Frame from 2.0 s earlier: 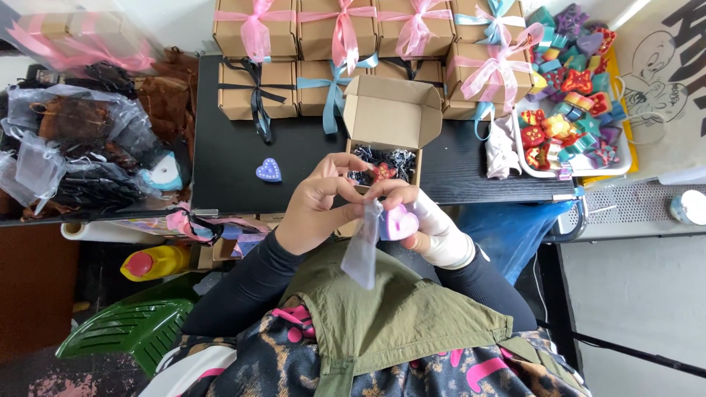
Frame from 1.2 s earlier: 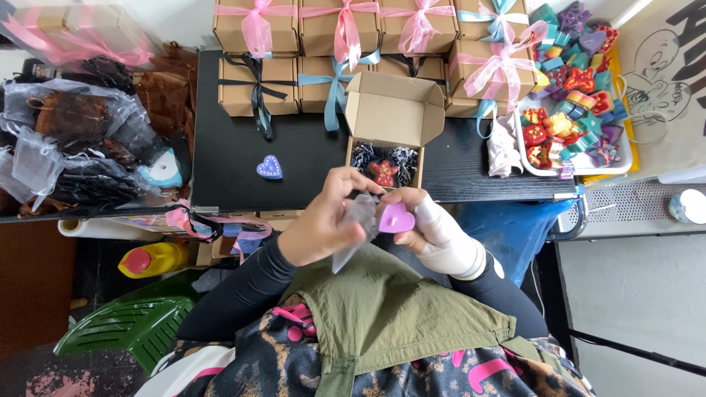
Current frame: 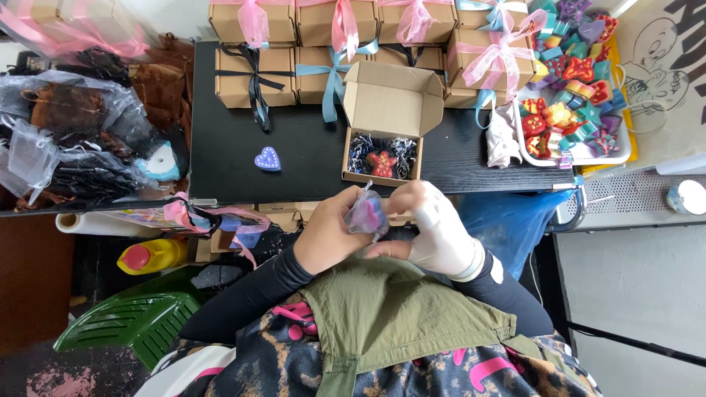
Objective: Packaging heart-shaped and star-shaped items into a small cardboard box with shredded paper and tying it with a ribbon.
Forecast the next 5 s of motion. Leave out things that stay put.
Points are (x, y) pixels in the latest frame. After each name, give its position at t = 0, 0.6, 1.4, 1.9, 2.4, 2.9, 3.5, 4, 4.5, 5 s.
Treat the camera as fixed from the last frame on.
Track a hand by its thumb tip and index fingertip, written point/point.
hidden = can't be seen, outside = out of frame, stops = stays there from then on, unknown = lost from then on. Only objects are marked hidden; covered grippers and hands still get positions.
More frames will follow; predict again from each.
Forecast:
pink-purple heart piece: (370, 216) (355, 238) (340, 223) (368, 202) (417, 159) (404, 165) (399, 162) stops
sheer grey drawstring pouch: (365, 214) (358, 227) (344, 219) (370, 195) (414, 153) (403, 160) (399, 157) (393, 156) (395, 156) (398, 159)
red star piece: (382, 163) (382, 163) (382, 163) (382, 163) (382, 163) (381, 174) (380, 174) (371, 175) stops
left hand: (375, 236)/(373, 211) (365, 217)/(372, 213) (316, 169)/(324, 172) (345, 171)/(352, 175) (375, 180)/(370, 180) (380, 175)/(373, 168) (373, 173)/(371, 173) (365, 168)/(365, 172) (381, 165)/(379, 153) (393, 165)/(390, 155)
right hand: (371, 255)/(376, 216) (377, 235)/(384, 223) (391, 249)/(411, 239) (376, 197)/(376, 180) (423, 139)/(419, 129) (405, 157)/(403, 142) (409, 147)/(401, 131) (396, 161)/(400, 151) (399, 169)/(408, 142) (407, 183)/(411, 165)

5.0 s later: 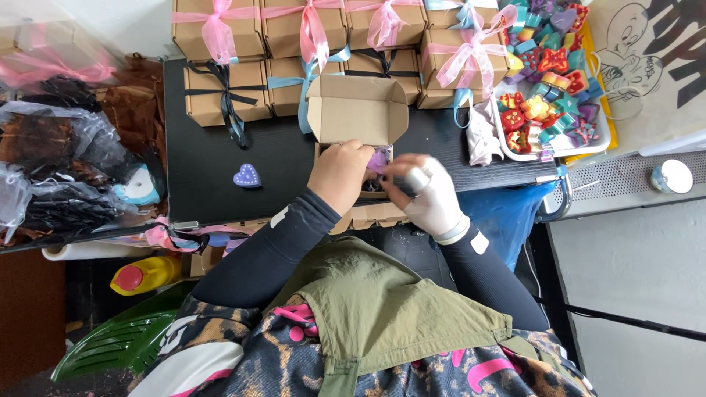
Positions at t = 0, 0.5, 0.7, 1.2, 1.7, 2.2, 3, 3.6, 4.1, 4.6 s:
blue-violet dotted heart piece: (246, 175) (246, 175) (246, 175) (246, 175) (294, 203) (338, 228) (377, 226) (352, 224) (361, 228) (379, 212)
sheer grey drawstring pouch: hidden hidden hidden hidden hidden hidden (12, 95) (268, 152) (326, 174) (332, 201)
left hand: (371, 169)/(367, 159) (369, 171)/(364, 164) (365, 171)/(365, 163) (359, 173)/(349, 152) (266, 182)/(252, 154) (340, 261)/(337, 199) (106, 111)/(63, 122) (287, 192)/(280, 180) (320, 198)/(325, 183) (326, 211)/(336, 184)
right hand: (385, 186)/(387, 168) (362, 190)/(384, 150) (362, 186)/(387, 146) (368, 182)/(388, 148) (374, 199)/(377, 178) (342, 243)/(320, 207) (382, 238)/(365, 209) (354, 249)/(338, 202) (350, 233)/(355, 211) (366, 233)/(372, 194)

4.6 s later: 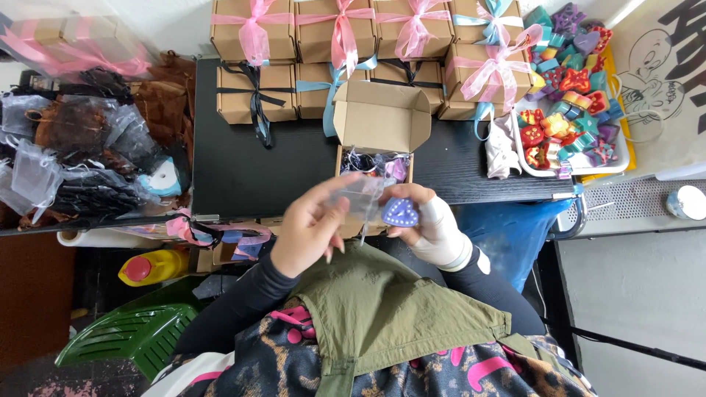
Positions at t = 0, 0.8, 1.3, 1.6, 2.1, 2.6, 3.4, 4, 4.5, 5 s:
blue-violet dotted heart piece: (400, 213) (404, 220) (404, 229) (409, 243) (397, 233) (401, 219) (371, 212) (358, 216) (345, 222) (339, 210)
sheer grey drawstring pouch: (355, 200) (367, 250) (364, 236) (376, 250) (372, 233) (370, 219) (365, 212) (365, 207) (352, 212) (342, 204)
left hand: (350, 209)/(360, 184) (364, 229)/(353, 215) (352, 203)/(353, 201) (365, 210)/(364, 211) (386, 274)/(404, 219) (366, 230)/(371, 196) (379, 222)/(370, 196) (373, 230)/(373, 175) (345, 181)/(360, 185) (314, 162)/(325, 167)
right hand: (386, 233)/(395, 195) (408, 245)/(388, 205) (404, 253)/(391, 208) (409, 270)/(394, 225) (398, 262)/(385, 215) (392, 242)/(404, 197) (366, 239)/(384, 200) (385, 214)/(392, 208) (372, 238)/(387, 223) (363, 238)/(364, 193)

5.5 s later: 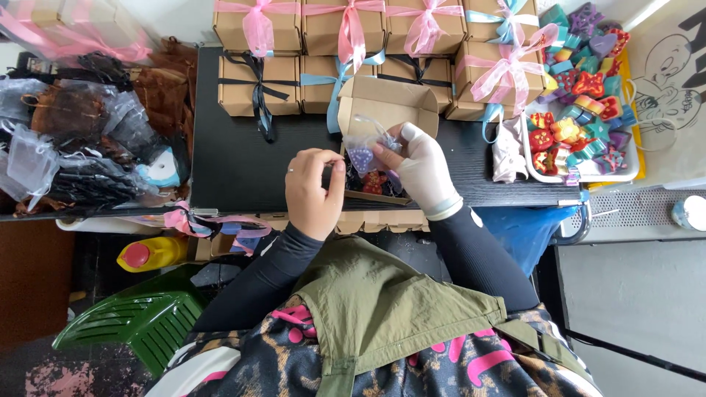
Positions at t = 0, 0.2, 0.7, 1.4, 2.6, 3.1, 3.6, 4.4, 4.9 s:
blue-violet dotted heart piece: (361, 159) (355, 159) (365, 160) (349, 161) (355, 158) (356, 160) (347, 175) hidden hidden
sheer grey drawstring pouch: (363, 147) (356, 153) (367, 154) (350, 159) (356, 157) (358, 158) (348, 174) hidden hidden
small cardboard box with shredded paper: (376, 172) (376, 172) (376, 172) (376, 172) (376, 172) (378, 168) (376, 183) (370, 193) (375, 194)
left hand: (337, 160)/(334, 158) (339, 163)/(336, 153) (352, 159)/(348, 157) (350, 168)/(343, 145) (361, 165)/(347, 154) (356, 202)/(318, 115) (357, 206)/(342, 148) (352, 200)/(331, 139) (368, 224)/(352, 177)
right hand: (375, 147)/(382, 142) (370, 150)/(377, 143) (370, 143)/(371, 125) (358, 146)/(355, 140) (378, 170)/(378, 158) (447, 151)/(443, 118) (433, 224)/(418, 141) (395, 239)/(418, 152) (403, 220)/(409, 177)

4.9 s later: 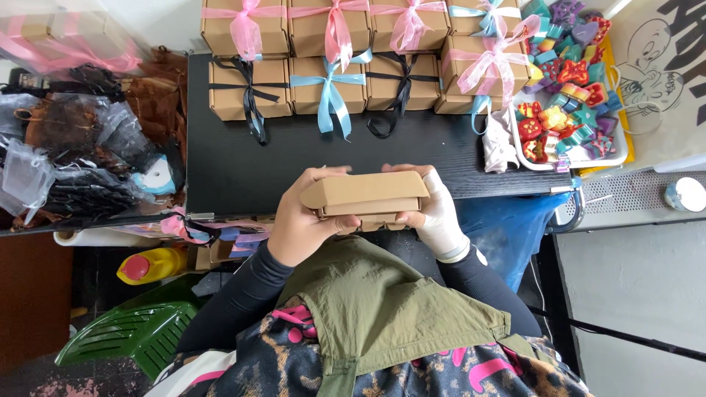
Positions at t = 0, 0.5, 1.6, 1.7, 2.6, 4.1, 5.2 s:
small cardboard box with shredded paper: (365, 195) (364, 195) (362, 198) (362, 198) (357, 176) (361, 148) (361, 148)
left hand: (360, 226)/(342, 179) (353, 205)/(337, 176) (351, 218)/(320, 147) (351, 218)/(318, 142) (329, 189)/(343, 175) (188, 232)/(152, 229) (139, 209)/(140, 199)
right hand: (395, 220)/(399, 176) (387, 201)/(403, 156) (391, 216)/(417, 143) (390, 218)/(419, 143) (380, 199)/(381, 193) (362, 184)/(363, 159) (362, 184)/(361, 160)

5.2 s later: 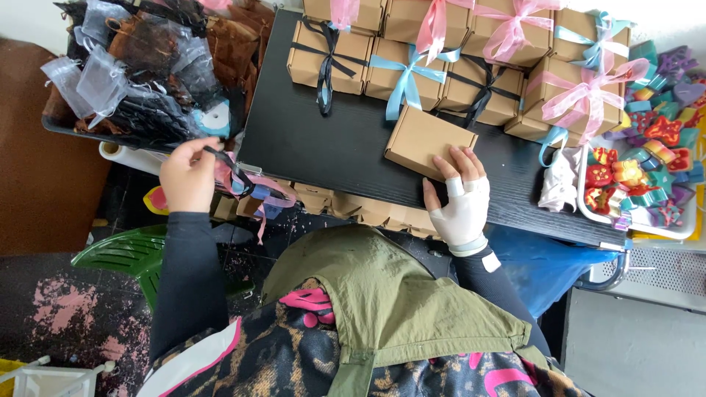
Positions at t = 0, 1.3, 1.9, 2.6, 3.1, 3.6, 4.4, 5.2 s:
black ribbon: (228, 165) hidden (466, 234) (456, 212) (447, 193) (444, 194) (392, 208) (384, 200)
left hand: (210, 150)/(213, 141) (427, 252)/(423, 239) (354, 200)/(353, 197) (430, 235)/(423, 225) (395, 181)/(401, 180) (369, 177)/(401, 163) (376, 192)/(379, 150) (391, 184)/(377, 145)
right hand: (427, 184)/(437, 161) (423, 276)/(411, 202) (574, 237)/(581, 218) (437, 245)/(429, 231) (495, 215)/(505, 223) (530, 213)/(551, 203) (446, 184)/(480, 133) (424, 181)/(439, 143)

